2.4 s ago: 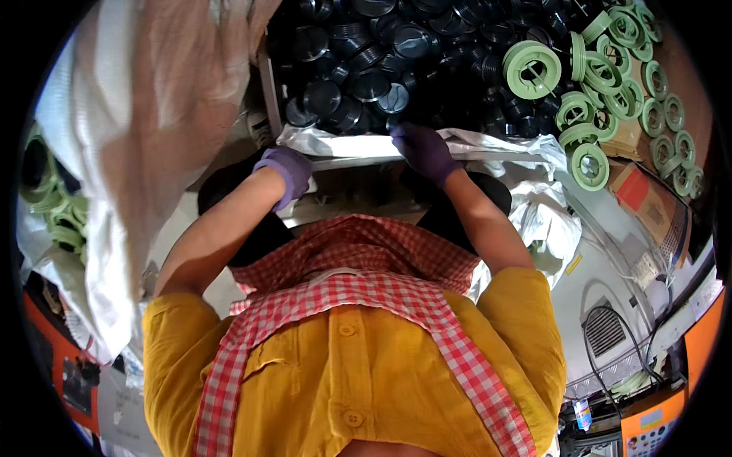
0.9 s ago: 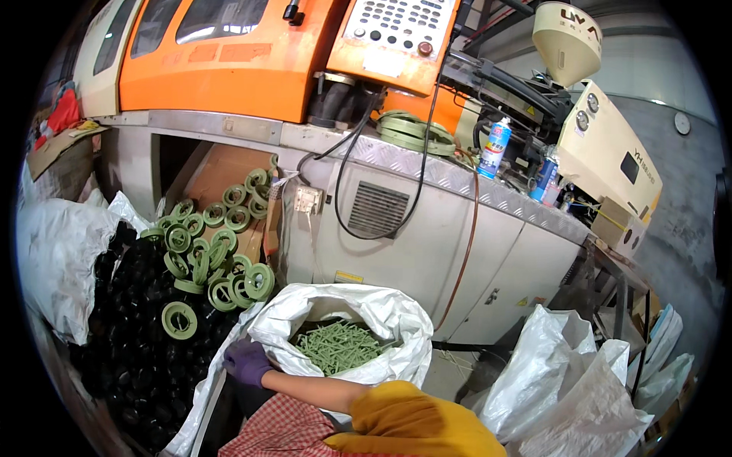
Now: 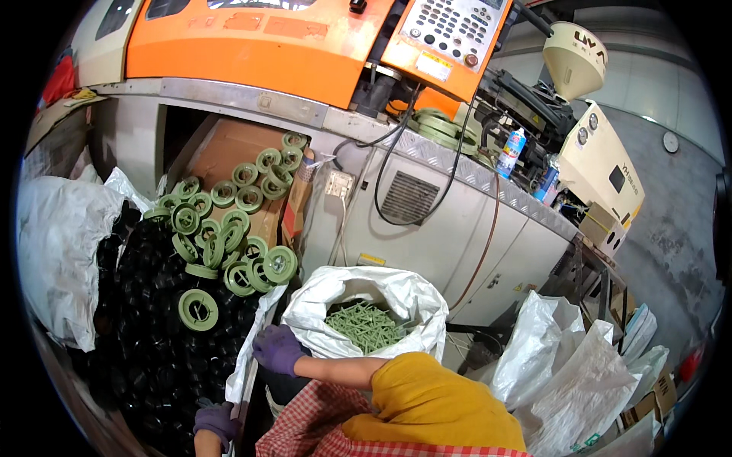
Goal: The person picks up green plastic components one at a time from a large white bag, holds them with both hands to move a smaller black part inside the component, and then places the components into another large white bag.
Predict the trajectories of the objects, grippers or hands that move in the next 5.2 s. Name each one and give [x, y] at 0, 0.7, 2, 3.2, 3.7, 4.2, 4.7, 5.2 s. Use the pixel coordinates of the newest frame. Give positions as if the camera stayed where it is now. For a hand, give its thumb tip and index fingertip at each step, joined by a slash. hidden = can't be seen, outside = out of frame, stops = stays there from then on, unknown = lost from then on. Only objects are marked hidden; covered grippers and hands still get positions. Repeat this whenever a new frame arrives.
left hand: [240, 424]/[227, 407] [234, 417]/[221, 405] [240, 416]/[230, 403] [246, 413]/[238, 405] [245, 413]/[237, 406] [247, 418]/[238, 408] [175, 405]/[162, 382] [101, 295]/[87, 265]
right hand: [256, 351]/[261, 347] [277, 347]/[280, 343] [283, 346]/[285, 347] [285, 343]/[287, 341] [293, 345]/[290, 336] [303, 340]/[289, 330] [265, 319]/[253, 316] [198, 245]/[195, 230]

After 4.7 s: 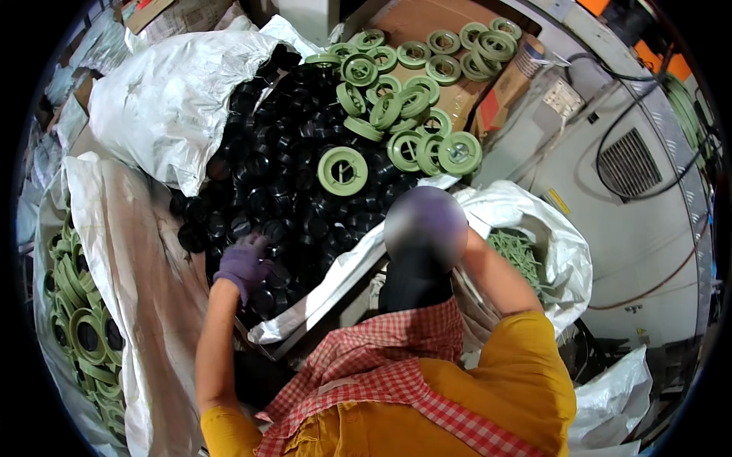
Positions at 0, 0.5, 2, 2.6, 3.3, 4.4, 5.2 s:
left hand: [269, 266]/[267, 239] [231, 136]/[218, 108] [240, 129]/[225, 112] [242, 127]/[225, 111] [242, 128]/[226, 110] [238, 128]/[224, 110] [235, 131]/[221, 111]
right hand: [421, 214]/[409, 203] [373, 100]/[374, 83] [363, 77]/[380, 65] [329, 120]/[321, 107] [373, 80]/[396, 66] [366, 112]/[349, 97] [434, 77]/[460, 71]

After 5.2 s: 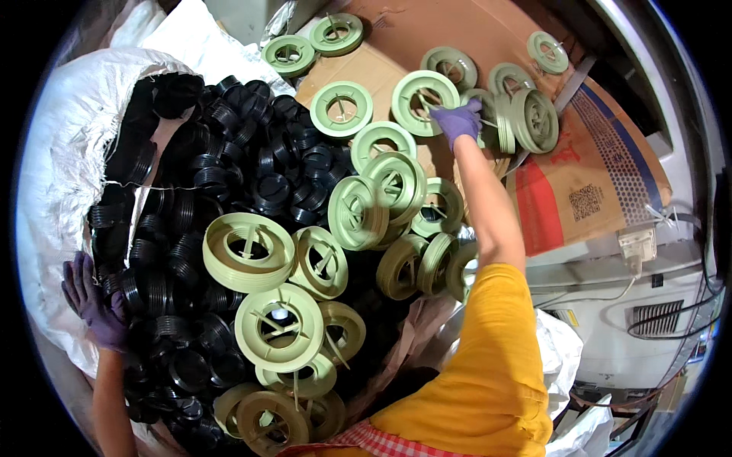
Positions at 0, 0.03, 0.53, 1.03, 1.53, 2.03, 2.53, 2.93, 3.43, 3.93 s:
green plastic ring: [475, 276] [475, 276] [475, 276] [475, 276] [475, 276] [475, 276] [475, 276] [475, 276] [446, 259] outside
left hand: [113, 288]/[82, 253] [113, 286]/[83, 252] [115, 282]/[83, 250] [111, 288]/[81, 254] [114, 283]/[82, 252] [120, 288]/[92, 254] outside outside outside/[256, 451] outside
right hand: [429, 111]/[468, 103] [422, 111]/[460, 102] [324, 348]/[301, 316] [436, 142]/[447, 94] [390, 210]/[378, 158] [313, 239]/[327, 163] [448, 298]/[460, 254] [419, 316]/[439, 285] [435, 260]/[455, 253] [297, 452]/[267, 455]

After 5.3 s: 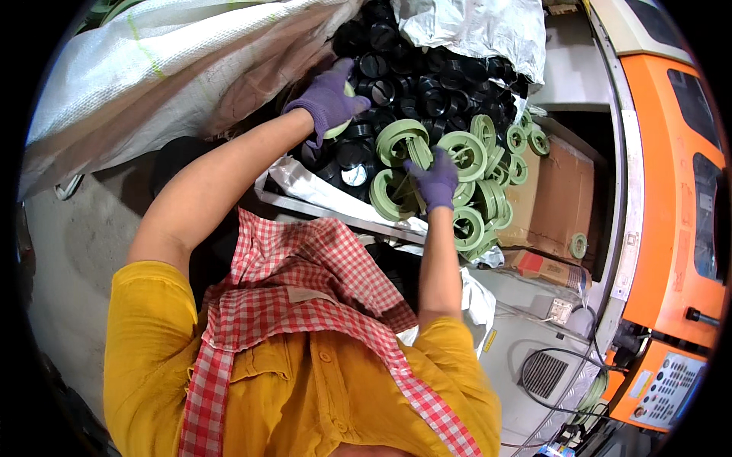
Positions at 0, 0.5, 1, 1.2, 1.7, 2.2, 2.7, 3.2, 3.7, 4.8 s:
green plastic ring: [337, 111] [307, 102] stops
green plastic ring: [403, 144] [410, 121] [390, 125] [393, 115] [353, 96] [348, 90] stops
green plastic ring: hidden hidden hidden hidden [402, 139] [414, 133] [394, 105] [356, 80] hidden [359, 116]
green plastic ring: [461, 155] [461, 155] [461, 155] [461, 155] [461, 155] [461, 155] [461, 155] [448, 160] [392, 126] [389, 146]
green plastic ring: hidden hidden hidden hidden hidden hidden hidden hidden [462, 175] [447, 165]
left hand: [364, 97]/[346, 57] [389, 109]/[388, 91] [392, 100]/[391, 102] [392, 92]/[385, 90] [370, 101]/[353, 72] [414, 117]/[408, 107] [384, 71]/[378, 66] [388, 108]/[375, 76] [387, 112]/[383, 87] [378, 124]/[374, 109]
right hand: [416, 166]/[432, 155] [420, 153]/[449, 139] [410, 143]/[408, 111] [437, 135]/[419, 109] [384, 139]/[418, 133] [438, 144]/[440, 122] [429, 139]/[432, 129] [451, 164]/[471, 173] [408, 153]/[406, 125] [445, 172]/[461, 177]

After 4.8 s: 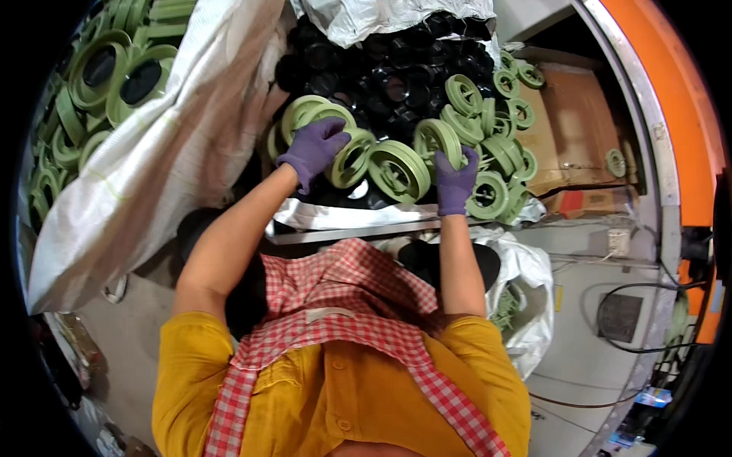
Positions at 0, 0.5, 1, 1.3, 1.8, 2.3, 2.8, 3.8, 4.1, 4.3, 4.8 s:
green plastic ring: [350, 158] [329, 189] [329, 189] [329, 189] [329, 189] [329, 189] [329, 189] hidden hidden hidden hidden
green plastic ring: [438, 145] [459, 127] [378, 128] [370, 124] [353, 101] [349, 105] stops
green plastic ring: [359, 203] [359, 203] [359, 203] [359, 203] [359, 203] [391, 205] [374, 154] [379, 155] [320, 98] [324, 91] [315, 84]
left hand: [348, 137]/[341, 124] [371, 153]/[353, 115] [369, 118]/[373, 110] [359, 109]/[360, 113] [333, 99]/[325, 98] [369, 153]/[362, 141] [372, 140]/[377, 131] [328, 108]/[339, 106] [304, 95]/[300, 88] [318, 112]/[304, 97] [362, 130]/[353, 116]
right hand: [439, 153]/[458, 151] [463, 136]/[483, 143] [403, 158]/[389, 121] [366, 148]/[388, 109] [429, 155]/[422, 141] [408, 200]/[427, 184] [405, 178]/[428, 149] [416, 157]/[389, 149] [517, 253]/[537, 258] [501, 313]/[521, 310] [492, 210]/[496, 204]

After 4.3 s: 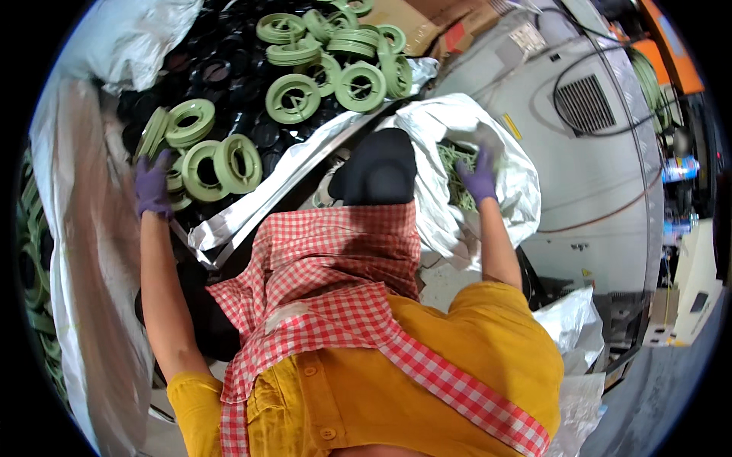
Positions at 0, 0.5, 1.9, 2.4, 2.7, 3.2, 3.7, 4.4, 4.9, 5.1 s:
green plastic ring: [293, 98] [293, 98] [215, 116] [199, 120] hidden hidden hidden [194, 121] hidden hidden
green plastic ring: [294, 51] [294, 51] [294, 51] [266, 59] [195, 96] [212, 111] [227, 111] [216, 120] [186, 121] [209, 116]
left hand: [164, 152]/[151, 152] [197, 133]/[187, 129] [150, 106]/[176, 102] [198, 110]/[185, 110] [182, 104]/[183, 95] [195, 103]/[195, 108] [190, 106]/[193, 107] [194, 128]/[209, 125] [151, 123]/[137, 125] [189, 115]/[171, 107]
right hand: [461, 172]/[479, 156] [367, 92]/[369, 84] [251, 92]/[248, 91] [270, 87]/[270, 63] [240, 91]/[260, 57] [229, 101]/[218, 90] [240, 106]/[231, 104] [241, 141]/[232, 129] [327, 92]/[330, 96] [374, 70]/[398, 68]

